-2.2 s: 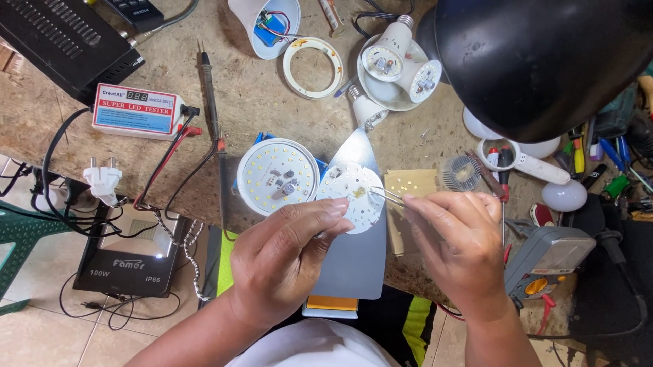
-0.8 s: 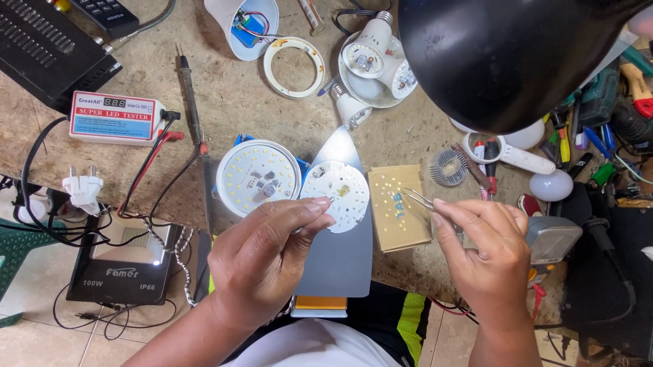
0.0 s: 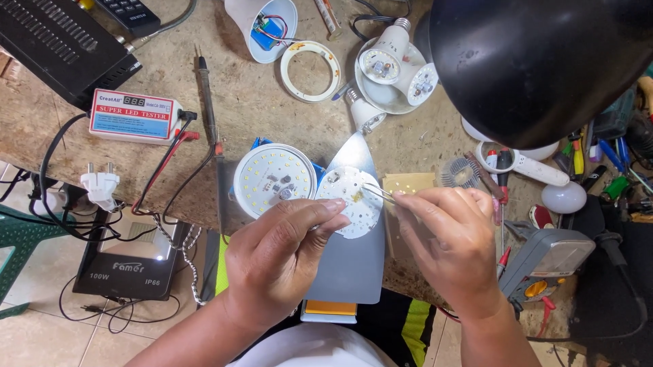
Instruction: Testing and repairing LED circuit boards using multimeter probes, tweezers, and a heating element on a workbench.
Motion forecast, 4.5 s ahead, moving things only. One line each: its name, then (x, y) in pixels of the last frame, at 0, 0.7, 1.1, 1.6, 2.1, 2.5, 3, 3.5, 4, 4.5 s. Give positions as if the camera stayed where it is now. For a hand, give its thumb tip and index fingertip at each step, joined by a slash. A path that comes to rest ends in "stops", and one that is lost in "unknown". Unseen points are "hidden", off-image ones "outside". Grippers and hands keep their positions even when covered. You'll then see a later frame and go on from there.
silver metal tweezers: (382, 194) (382, 193) (381, 194) (428, 197) (442, 201) (403, 193) (382, 186) (404, 191) (412, 214) (402, 218)
right hand: (397, 210)/(397, 198) (397, 211)/(398, 198) (397, 211)/(397, 200) (443, 216)/(444, 205) (453, 219)/(457, 208) (413, 214)/(419, 201) (400, 202)/(397, 192) (420, 211)/(422, 200) (426, 232)/(428, 222) (418, 236)/(416, 224)

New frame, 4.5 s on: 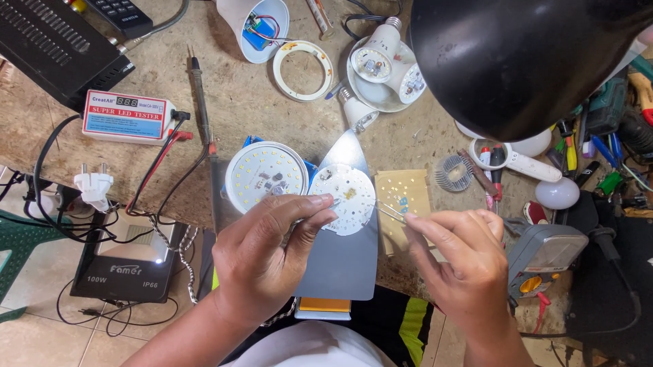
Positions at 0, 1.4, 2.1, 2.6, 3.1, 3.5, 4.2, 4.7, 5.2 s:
silver metal tweezers: (395, 214) (386, 199) (384, 200) (384, 193) (381, 192) (372, 190) (354, 181) (347, 185) (345, 177)
left hand: (328, 215)/(317, 204) (329, 216)/(318, 205) (328, 215)/(317, 204) (329, 216)/(317, 204) (328, 216)/(319, 204) (326, 220)/(317, 208) (315, 210)/(307, 200) (301, 219)/(296, 211) (253, 213)/(228, 211)
right hand: (411, 232)/(408, 220) (397, 219)/(400, 205) (396, 220)/(397, 205) (395, 211)/(396, 198) (391, 214)/(394, 196) (387, 211)/(390, 195) (367, 196)/(367, 186) (371, 196)/(366, 189) (371, 177)/(361, 177)

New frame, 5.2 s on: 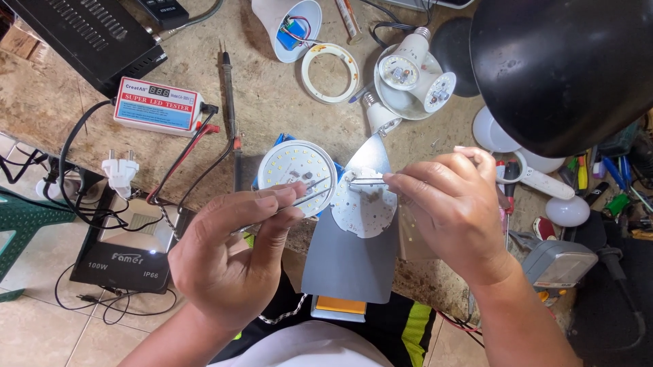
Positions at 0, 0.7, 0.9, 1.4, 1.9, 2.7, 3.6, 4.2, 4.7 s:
round white LED circuit board: (363, 203) (369, 198) (380, 187) (492, 156) (476, 208) (465, 187) stops
silver metal tweezers: (371, 180) (387, 178) (415, 172) (545, 167) (508, 215) (533, 205) (437, 339) (466, 256) (459, 257)
long pointed metal tweezers: (291, 205) (284, 206) (285, 206) (265, 211) (247, 224) (264, 277) (433, 356) (475, 250) (467, 262)
left hand: (290, 209)/(270, 205) (282, 211)/(261, 210) (281, 212)/(256, 216) (265, 212)/(236, 217) (237, 218)/(212, 223) (255, 293)/(216, 317) outside (125, 182)/(103, 168) (100, 195)/(90, 195)
right hand: (397, 182)/(388, 181) (411, 180)/(408, 179) (439, 173)/(437, 174) (565, 175)/(567, 173) (520, 231)/(520, 221) (542, 219)/(552, 211) (420, 350)/(407, 342) (461, 269)/(476, 263) (391, 308)/(402, 290)

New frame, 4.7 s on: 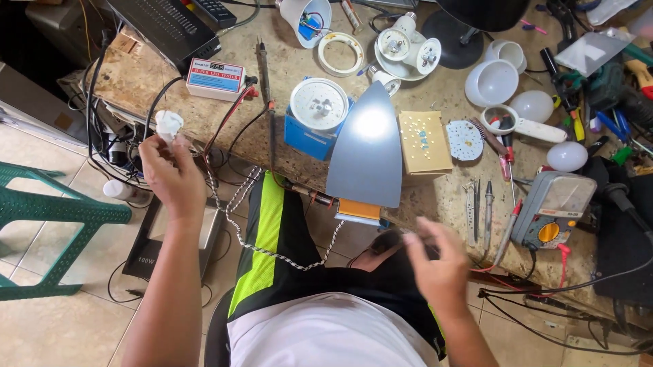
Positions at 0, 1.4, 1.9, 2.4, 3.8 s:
grey and orange clothes iron: (367, 153) (338, 237) (71, 306) outside outside
left hand: (176, 138)/(169, 139) (213, 290)/(201, 294) (114, 341)/(150, 297) (68, 328)/(99, 314) outside
right hand: (408, 238)/(417, 223) (335, 299)/(337, 298) (146, 345)/(130, 306) (92, 366)/(84, 344) (298, 246)/(303, 244)

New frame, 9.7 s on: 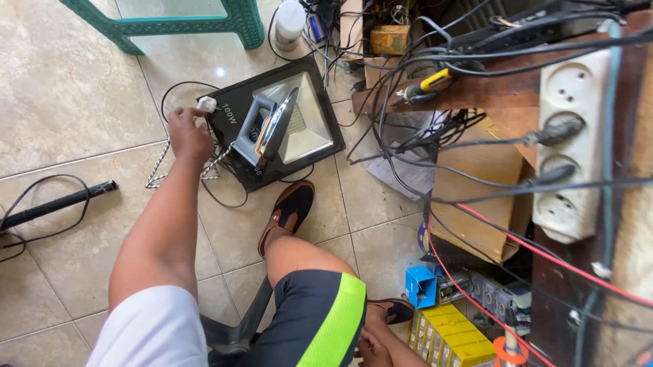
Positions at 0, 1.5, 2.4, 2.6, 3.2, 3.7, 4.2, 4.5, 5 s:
left hand: (203, 126)/(203, 118) outside outside outside outside outside outside outside outside
right hand: (360, 333)/(356, 332) outside outside outside outside outside outside outside outside

